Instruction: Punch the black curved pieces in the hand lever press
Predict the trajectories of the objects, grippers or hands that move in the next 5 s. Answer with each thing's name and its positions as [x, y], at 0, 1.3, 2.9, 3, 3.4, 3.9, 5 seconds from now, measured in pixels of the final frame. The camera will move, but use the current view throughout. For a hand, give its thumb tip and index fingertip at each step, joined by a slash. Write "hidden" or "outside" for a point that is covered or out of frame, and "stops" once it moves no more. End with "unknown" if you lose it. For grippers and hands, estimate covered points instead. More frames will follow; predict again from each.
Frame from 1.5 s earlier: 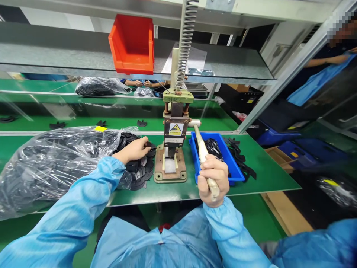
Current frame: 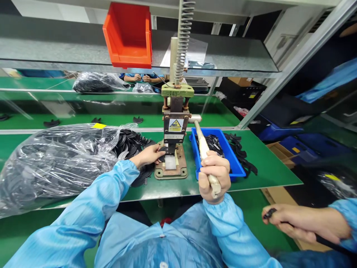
black curved piece with grey face: [163, 149] [163, 150] [165, 150] [164, 150] [163, 157] stops
left hand: [168, 154]/[162, 153] [167, 155]/[165, 153] [164, 152]/[165, 151] [161, 150]/[163, 149] [151, 172]/[147, 167] [152, 170]/[148, 166] [149, 156]/[152, 155]
right hand: [200, 171]/[202, 170] [199, 173]/[201, 171] [205, 178]/[202, 176] stops

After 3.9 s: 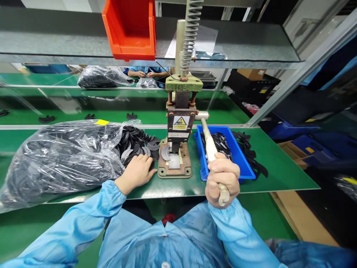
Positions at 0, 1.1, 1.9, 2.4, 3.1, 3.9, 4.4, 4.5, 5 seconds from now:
cream tape-wrapped press lever: [211, 148] [212, 149] [212, 150] [213, 150] [215, 150] [213, 148] [247, 98] [244, 108] [244, 108]
black curved piece with grey face: [164, 153] [164, 153] [164, 153] [164, 153] [164, 153] [164, 153] [165, 160] [161, 160] [164, 192]
black curved piece: hidden [157, 142] [160, 150] [164, 147] [170, 146] [169, 146] [169, 156] [169, 159] [168, 176]
left hand: [154, 168]/[151, 164] [152, 154]/[155, 153] [160, 153]/[153, 150] [161, 153]/[156, 159] [173, 152]/[168, 153] [177, 153]/[170, 154] [171, 155]/[163, 160] [166, 161]/[158, 168] [173, 183]/[163, 189]
right hand: [210, 180]/[209, 179] [210, 180]/[209, 179] [209, 179]/[209, 178] [209, 179]/[208, 178] [209, 180]/[208, 179] [208, 182]/[208, 179] [236, 135]/[255, 109] [207, 149]/[213, 135] [170, 188]/[168, 185]

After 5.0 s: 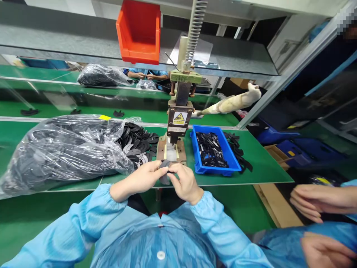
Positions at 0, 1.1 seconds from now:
black curved piece with grey face: [165, 177] [166, 190]
black curved piece: [168, 165] [173, 185]
left hand: [172, 169]/[163, 175] [174, 178]/[165, 184]
right hand: [169, 175]/[168, 173] [174, 184]/[172, 183]

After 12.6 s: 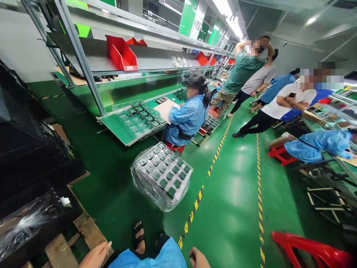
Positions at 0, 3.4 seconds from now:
plastic-wrapped stack of circuit board trays: [162, 173] [165, 158]

